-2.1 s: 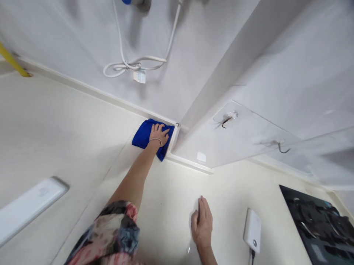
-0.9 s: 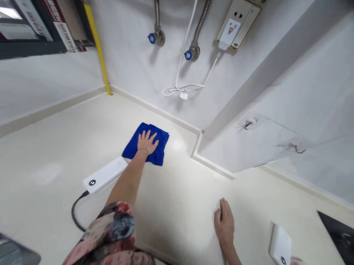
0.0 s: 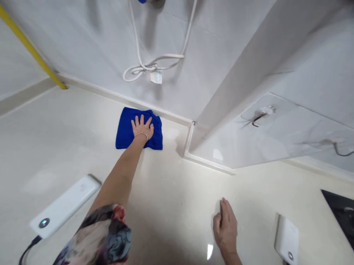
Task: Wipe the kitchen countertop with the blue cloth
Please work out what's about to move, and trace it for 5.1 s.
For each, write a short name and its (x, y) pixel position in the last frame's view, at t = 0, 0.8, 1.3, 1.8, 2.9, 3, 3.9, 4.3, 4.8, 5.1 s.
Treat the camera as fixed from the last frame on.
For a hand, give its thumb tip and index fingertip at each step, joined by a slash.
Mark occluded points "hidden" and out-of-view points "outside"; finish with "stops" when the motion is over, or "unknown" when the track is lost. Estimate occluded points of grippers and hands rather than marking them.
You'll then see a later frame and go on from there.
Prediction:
blue cloth: (139, 130) (147, 155) (150, 134) (151, 133) (144, 177) (144, 165) (152, 131) (159, 135) (163, 162) (162, 197)
left hand: (152, 124)/(150, 118) (159, 152)/(160, 142) (162, 130)/(163, 123) (162, 130)/(162, 123) (158, 170)/(158, 158) (157, 159)/(157, 148) (164, 126)/(163, 120) (171, 133)/(173, 126) (177, 161)/(178, 151) (178, 195)/(181, 179)

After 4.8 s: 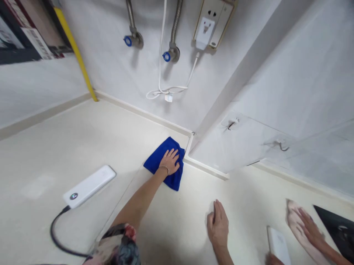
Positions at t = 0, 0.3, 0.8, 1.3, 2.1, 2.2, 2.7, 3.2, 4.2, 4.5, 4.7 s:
blue cloth: (166, 163) (164, 192) (161, 203) (146, 155) (142, 133) (149, 134) (154, 134) (161, 148) (162, 153) (169, 144) (172, 143)
left hand: (178, 163)/(179, 155) (177, 191)/(181, 178) (173, 199)/(176, 185) (157, 151)/(155, 143) (153, 130)/(151, 124) (159, 131)/(157, 125) (164, 132)/(164, 127) (171, 148)/(174, 143) (173, 153)/(176, 146) (180, 144)/(182, 138) (184, 140)/(185, 136)

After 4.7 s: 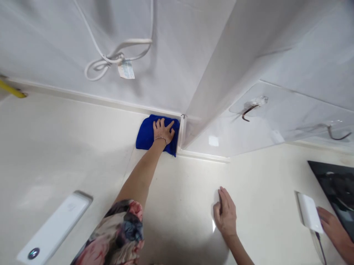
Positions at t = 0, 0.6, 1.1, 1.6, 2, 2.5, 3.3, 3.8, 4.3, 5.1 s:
blue cloth: (158, 135) (159, 139) (158, 182) (163, 208) (152, 176) (155, 150) (158, 135) (152, 160) (140, 142) (65, 132)
left hand: (173, 129)/(173, 122) (172, 137)/(174, 132) (173, 180)/(177, 167) (182, 207)/(182, 189) (167, 171)/(166, 159) (170, 147)/(173, 139) (173, 132)/(174, 125) (170, 159)/(170, 148) (155, 137)/(154, 128) (82, 117)/(73, 113)

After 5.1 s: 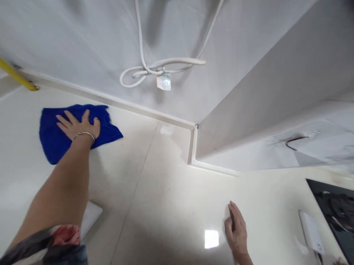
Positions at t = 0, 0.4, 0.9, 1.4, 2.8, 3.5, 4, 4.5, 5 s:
blue cloth: (76, 131) (97, 129) (156, 140) (166, 180) (208, 199) (215, 214) (178, 235) (162, 200) (157, 168)
left hand: (97, 117)/(86, 111) (115, 119)/(103, 112) (171, 138)/(166, 127) (183, 180)/(178, 164) (224, 201)/(225, 188) (231, 224)/(234, 207) (195, 232)/(189, 209) (177, 192)/(169, 176) (170, 160)/(162, 149)
right hand: (230, 218)/(230, 205) (230, 219)/(231, 205) (231, 218)/(231, 205) (232, 216)/(231, 204) (239, 240)/(239, 224) (238, 237)/(238, 222) (238, 240)/(237, 225) (241, 243)/(240, 228) (240, 244)/(240, 230)

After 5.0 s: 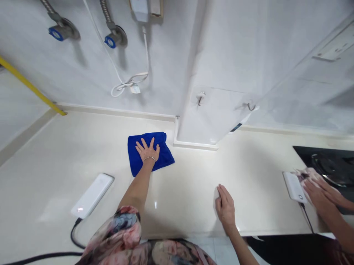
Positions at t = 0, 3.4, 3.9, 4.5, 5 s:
blue cloth: (149, 152) (65, 146) (101, 130) (147, 135) (154, 161)
left hand: (158, 145)/(152, 139) (78, 132)/(64, 133) (111, 121)/(102, 119) (158, 132)/(155, 125) (169, 160)/(167, 150)

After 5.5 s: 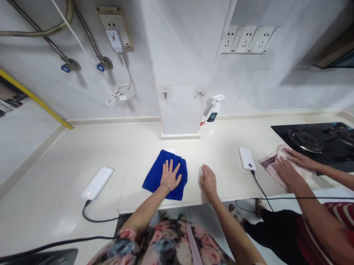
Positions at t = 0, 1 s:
blue cloth: (166, 174) (180, 163)
left hand: (180, 175)/(179, 164) (192, 164)/(193, 156)

